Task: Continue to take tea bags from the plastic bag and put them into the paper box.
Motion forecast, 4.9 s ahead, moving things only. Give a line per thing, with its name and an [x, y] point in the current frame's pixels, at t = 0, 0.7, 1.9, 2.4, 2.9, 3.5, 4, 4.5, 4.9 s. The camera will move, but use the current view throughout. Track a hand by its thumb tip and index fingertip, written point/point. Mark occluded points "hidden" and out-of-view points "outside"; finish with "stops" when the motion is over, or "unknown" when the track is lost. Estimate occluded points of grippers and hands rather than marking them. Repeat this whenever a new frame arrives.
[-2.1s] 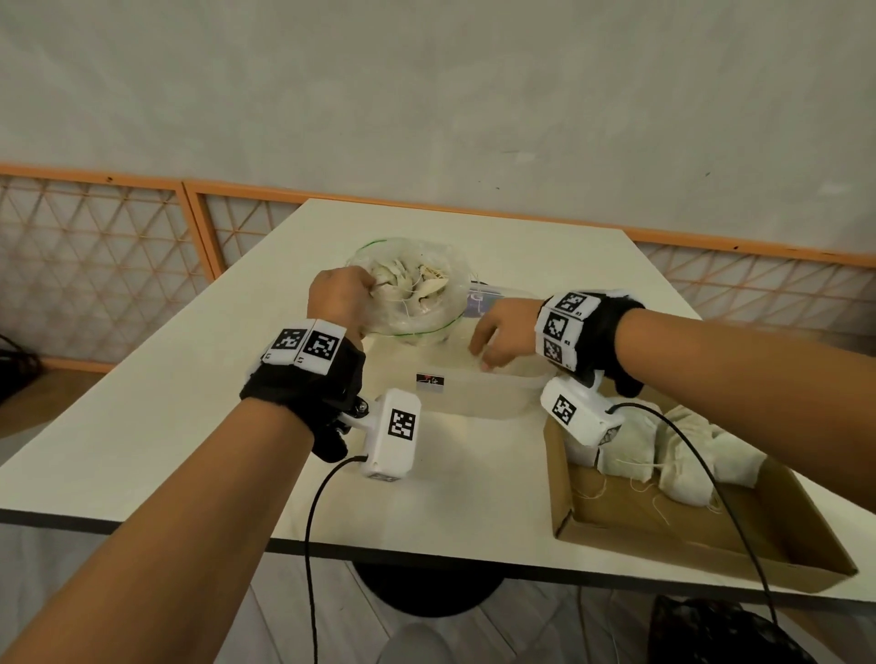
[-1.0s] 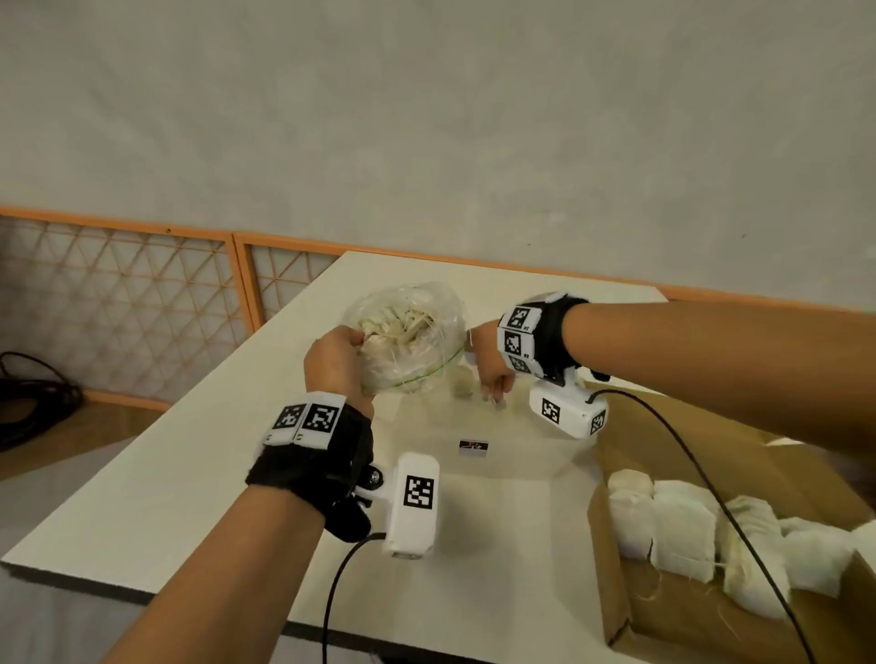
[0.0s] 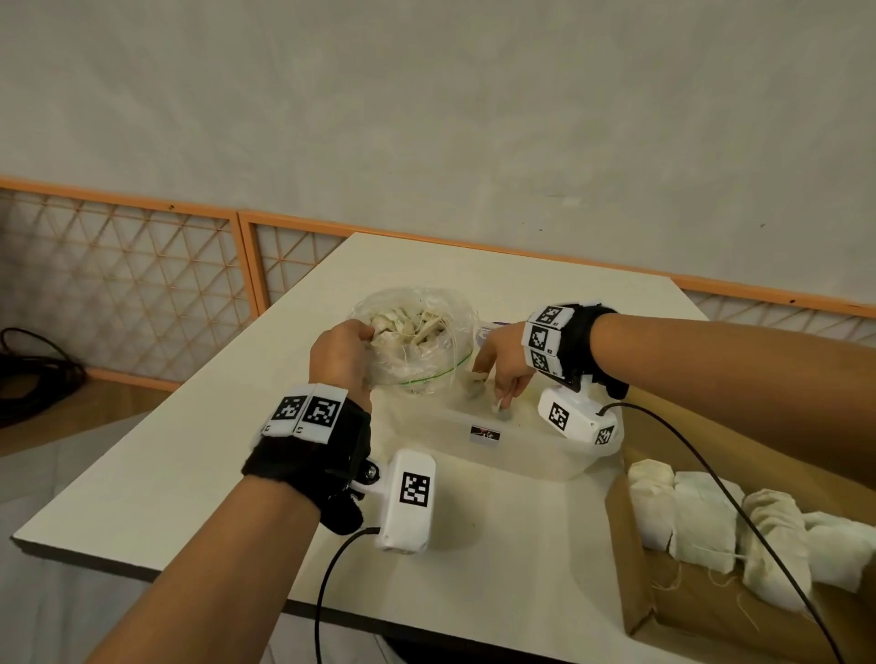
clear plastic zip bag: [416, 338] [434, 340] [546, 396] [539, 399] [537, 394] [519, 382] [514, 395] [503, 397] [503, 397]
bunch of tea bags: hidden hidden [542, 368] [549, 366] [551, 340] [524, 319] [512, 290] [476, 319] [456, 340]
left hand: [373, 335]/[381, 332] [399, 325]/[392, 324] [497, 390]/[539, 349] [523, 339]/[528, 353] [481, 363]/[504, 338] [465, 326]/[464, 305] [486, 392]/[472, 374] [488, 264]/[512, 304] [479, 306]/[494, 322]
right hand: [503, 394]/[481, 383] [510, 310]/[494, 316] [534, 343]/[535, 347] [543, 340]/[545, 336] [549, 344]/[551, 330] [528, 318]/[524, 304] [522, 292]/[528, 280] [485, 327]/[469, 324] [469, 343]/[452, 284]

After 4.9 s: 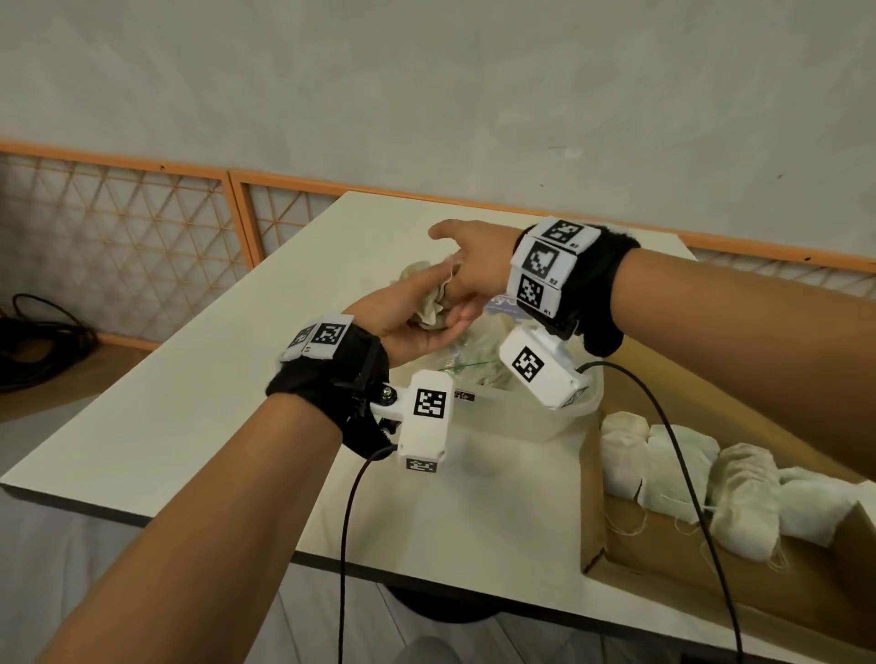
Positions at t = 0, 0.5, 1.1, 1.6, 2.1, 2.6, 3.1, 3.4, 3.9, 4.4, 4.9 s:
bunch of tea bags: [431, 294] [422, 305] [416, 296] [610, 367] [672, 421] [640, 413] [603, 421] [571, 449] [565, 455] [555, 462] [552, 464]
white tea bag: hidden hidden hidden [705, 404] [862, 544] [671, 513] [626, 477] [626, 477] [626, 477] hidden hidden
white tea bag: hidden hidden hidden hidden hidden hidden hidden hidden hidden [651, 474] [664, 488]
left hand: [452, 258]/[470, 276] [442, 288]/[440, 287] [433, 275]/[433, 276] [644, 338]/[652, 333] [702, 400]/[703, 391] [658, 384]/[674, 381] [623, 396]/[633, 384] [593, 428]/[601, 421] [581, 429]/[576, 423] [568, 428]/[579, 427] [566, 432]/[574, 425]
right hand: [444, 297]/[429, 237] [527, 307]/[492, 304] [528, 301]/[511, 302] [721, 405]/[709, 382] [866, 519]/[846, 506] [669, 492]/[647, 479] [637, 422]/[628, 423] [653, 504]/[629, 499] [639, 450]/[635, 456] [653, 448]/[673, 449] [666, 477]/[666, 475]

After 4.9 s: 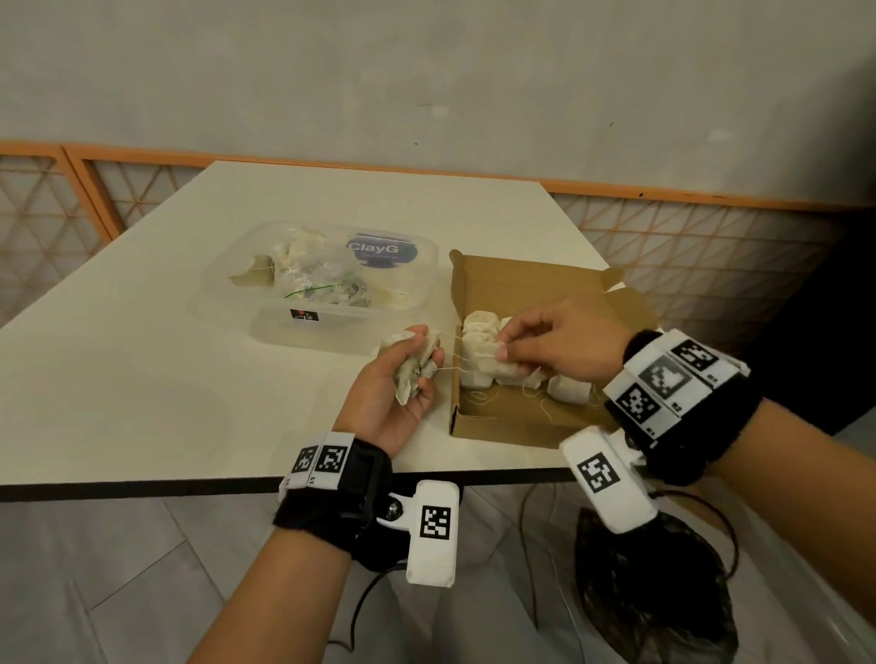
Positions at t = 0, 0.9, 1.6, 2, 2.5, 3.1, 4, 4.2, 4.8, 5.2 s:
bunch of tea bags: [415, 364] [407, 362] [406, 353] [403, 308] [492, 242] [431, 238] [473, 338] [504, 341] [502, 344] [509, 347]
white tea bag: [493, 359] [478, 374] [480, 367] stops
wide greenish tea bag: hidden hidden hidden hidden hidden hidden hidden [534, 316] [569, 332] [589, 328]
left hand: [423, 336]/[428, 329] [414, 333]/[421, 326] [410, 318]/[424, 308] [407, 272]/[428, 259] [505, 209]/[525, 207] [444, 202]/[456, 197] [466, 288]/[498, 304] [507, 289]/[518, 287] [548, 336]/[534, 326] [554, 327]/[551, 330]
right hand: [498, 353]/[496, 350] [482, 362]/[471, 365] [471, 336]/[469, 342] [476, 335]/[482, 343] [509, 308]/[500, 295] [528, 342]/[531, 349] [467, 363]/[467, 317] [537, 331]/[537, 321] [569, 316]/[559, 314] [580, 312]/[556, 308]

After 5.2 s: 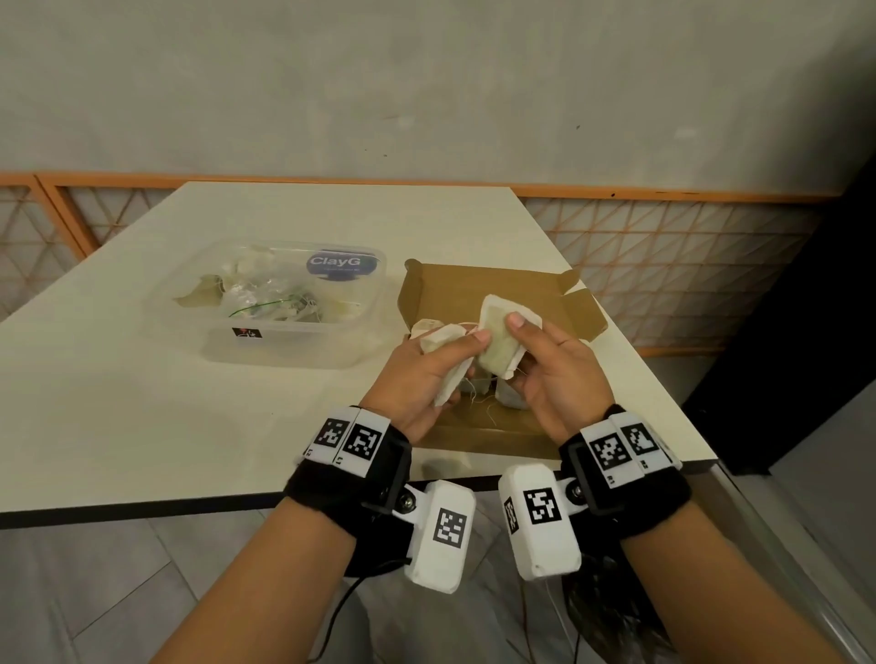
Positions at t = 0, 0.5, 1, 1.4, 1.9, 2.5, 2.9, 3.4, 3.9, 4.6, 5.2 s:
bunch of tea bags: [443, 356] [408, 339] [391, 346] [390, 347] [409, 334] [413, 329] [413, 329] [387, 341] [396, 340] [436, 350] [435, 354]
wide greenish tea bag: [505, 335] [493, 306] [467, 382] [459, 371] [459, 371] [459, 371] [459, 371] hidden hidden hidden hidden
wide greenish tea bag: hidden hidden hidden hidden hidden [449, 291] [469, 336] [469, 390] [466, 379] stops
left hand: [487, 335]/[484, 337] [439, 303]/[438, 312] [416, 313]/[418, 317] [416, 310]/[420, 314] [398, 291]/[423, 306] [446, 287]/[450, 295] [439, 303]/[437, 313] [409, 306]/[412, 310] [397, 287]/[415, 303] [464, 335]/[477, 320] [457, 312]/[459, 312]
right hand: [511, 318]/[491, 315] [493, 290]/[494, 290] [473, 372]/[468, 366] [474, 330]/[477, 319] [470, 352]/[454, 346] [456, 302]/[463, 300] [469, 301]/[469, 298] [458, 370]/[460, 366] [485, 355]/[476, 356] [458, 335]/[461, 330] [447, 338]/[454, 345]

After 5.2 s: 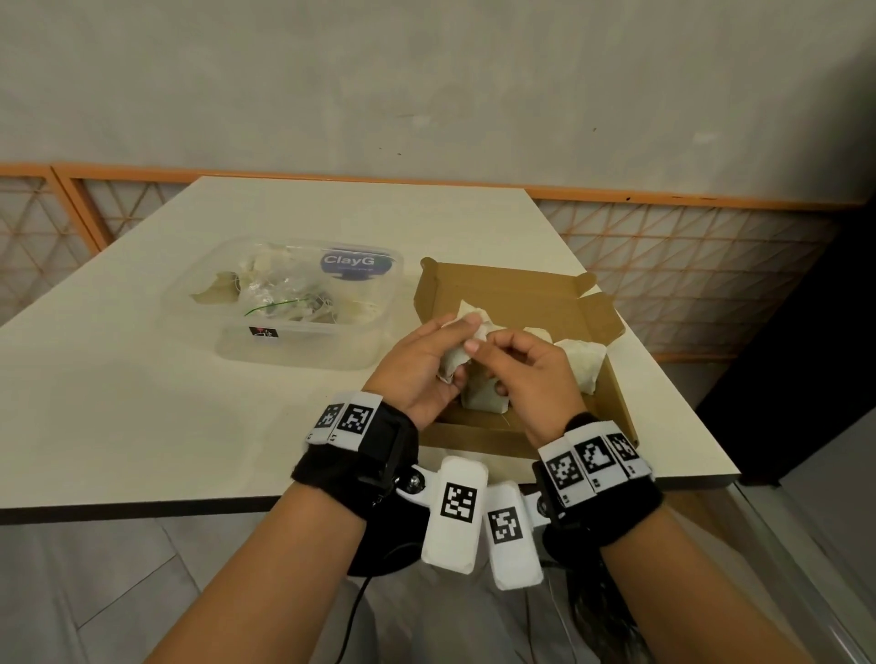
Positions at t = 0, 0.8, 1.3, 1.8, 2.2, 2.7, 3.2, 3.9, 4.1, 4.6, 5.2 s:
bunch of tea bags: [454, 359] [460, 363] [475, 354] [464, 342] [463, 344] [482, 343] hidden hidden hidden hidden hidden
pale square tea bag: [468, 335] [484, 346] [518, 343] [591, 397] [580, 372] [574, 383] stops
small white tea bag: hidden hidden hidden hidden hidden hidden [517, 327] [530, 400] [539, 405] [531, 393] [531, 393]
pale square tea bag: hidden hidden hidden hidden hidden hidden [440, 332] [432, 347] [432, 347] [449, 333] [490, 314]
left hand: [478, 317]/[479, 316] [485, 319]/[488, 318] [499, 320]/[489, 330] [475, 315]/[477, 325] [475, 315]/[478, 324] [482, 322]/[486, 325] [439, 333]/[448, 283] [425, 342]/[446, 305] [424, 342]/[445, 307] [444, 320]/[472, 293] [486, 328]/[478, 304]
right hand: [467, 343]/[475, 351] [486, 338]/[492, 337] [512, 325]/[519, 317] [581, 379]/[578, 376] [576, 356]/[574, 349] [569, 364]/[559, 361] [519, 325]/[520, 321] [538, 388]/[535, 378] [543, 389]/[541, 383] [490, 331]/[495, 314] [496, 316]/[503, 306]

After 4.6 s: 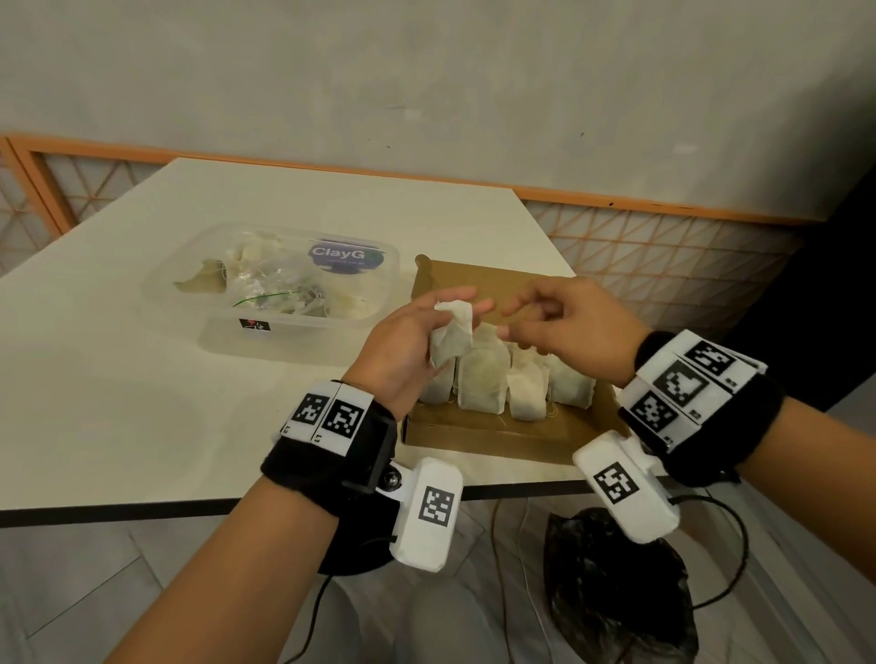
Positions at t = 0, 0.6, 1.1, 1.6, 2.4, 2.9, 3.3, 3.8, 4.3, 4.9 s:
pale square tea bag: [450, 331] [492, 313] [561, 347] [577, 394] stops
loose greenish tea bag: [203, 278] [203, 278] [203, 278] [203, 278] [203, 278] hidden hidden hidden [195, 236] [215, 256]
small clump of tea bags: hidden hidden hidden hidden hidden hidden hidden hidden [236, 259] [213, 172]
left hand: [447, 318]/[475, 291] [489, 327]/[480, 303] [446, 300]/[454, 299] [414, 374]/[442, 335] [420, 359]/[426, 323] [206, 261]/[212, 243] [211, 283]/[194, 296] [210, 278]/[187, 299] [156, 211]/[167, 235] [181, 228]/[182, 222]
right hand: [493, 330]/[498, 314] [498, 315]/[506, 306] [551, 329]/[553, 333] [566, 372]/[562, 369] [585, 367]/[573, 358] [371, 335]/[360, 329] [244, 243]/[238, 207] [236, 294]/[212, 279] [236, 246]/[227, 244] [217, 167]/[210, 156]

